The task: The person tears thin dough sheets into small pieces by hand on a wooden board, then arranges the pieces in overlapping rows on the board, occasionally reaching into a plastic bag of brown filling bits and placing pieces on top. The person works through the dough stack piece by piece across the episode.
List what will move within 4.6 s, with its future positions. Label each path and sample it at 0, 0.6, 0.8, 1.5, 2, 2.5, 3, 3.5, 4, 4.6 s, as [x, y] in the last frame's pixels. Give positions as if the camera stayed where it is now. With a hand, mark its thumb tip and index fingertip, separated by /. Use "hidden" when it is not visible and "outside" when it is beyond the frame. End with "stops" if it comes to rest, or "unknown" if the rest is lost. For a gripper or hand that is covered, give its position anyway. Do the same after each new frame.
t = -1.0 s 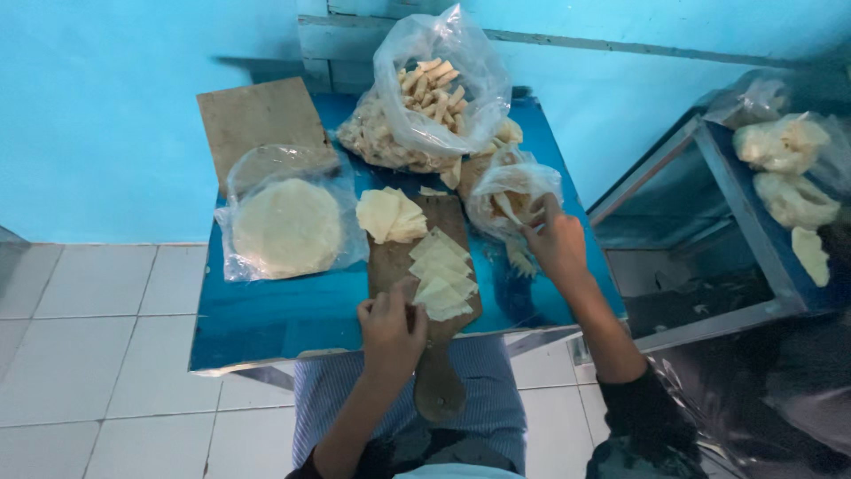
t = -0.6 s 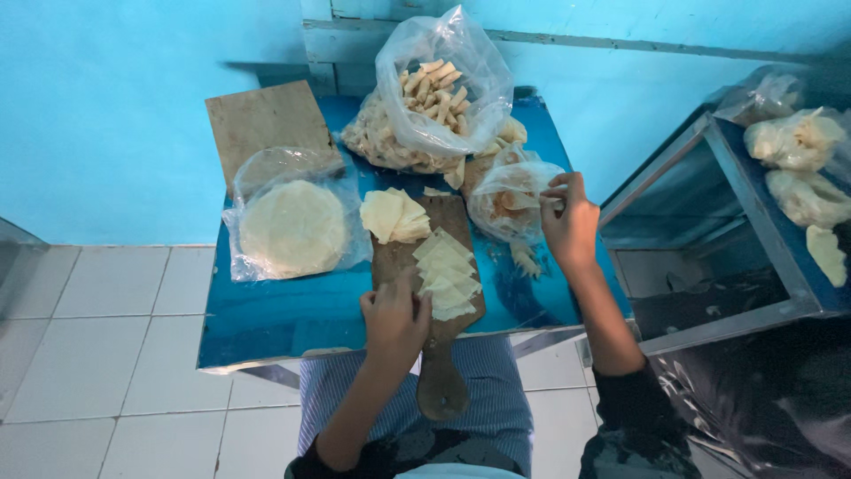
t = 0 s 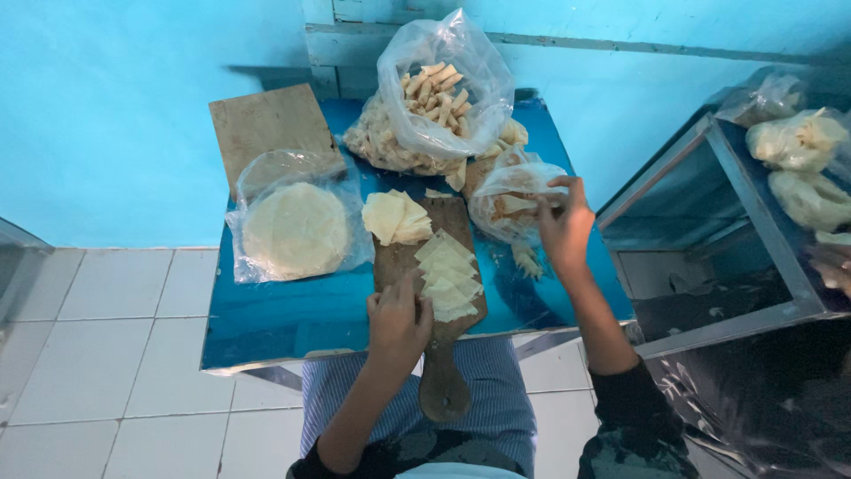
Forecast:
small pale plastic spoon: [532, 204] [552, 199] [552, 199] [540, 200] [548, 213] [473, 298] [478, 301] [530, 213] stops
left hand: [426, 301]/[420, 272] [423, 299]/[421, 271] [422, 299]/[420, 272] [425, 300]/[421, 273] [426, 300]/[423, 273] [427, 300]/[423, 271] [431, 299]/[426, 272] [439, 308]/[439, 295] [440, 316]/[436, 306] [442, 315]/[439, 308]
right hand: [541, 197]/[554, 184] [567, 193]/[578, 183] [569, 192]/[579, 182] [551, 197]/[559, 188] [574, 209]/[589, 198] [503, 299]/[511, 293] [505, 319]/[509, 315] [519, 244]/[542, 224] [473, 315]/[478, 290] [468, 311]/[484, 288]

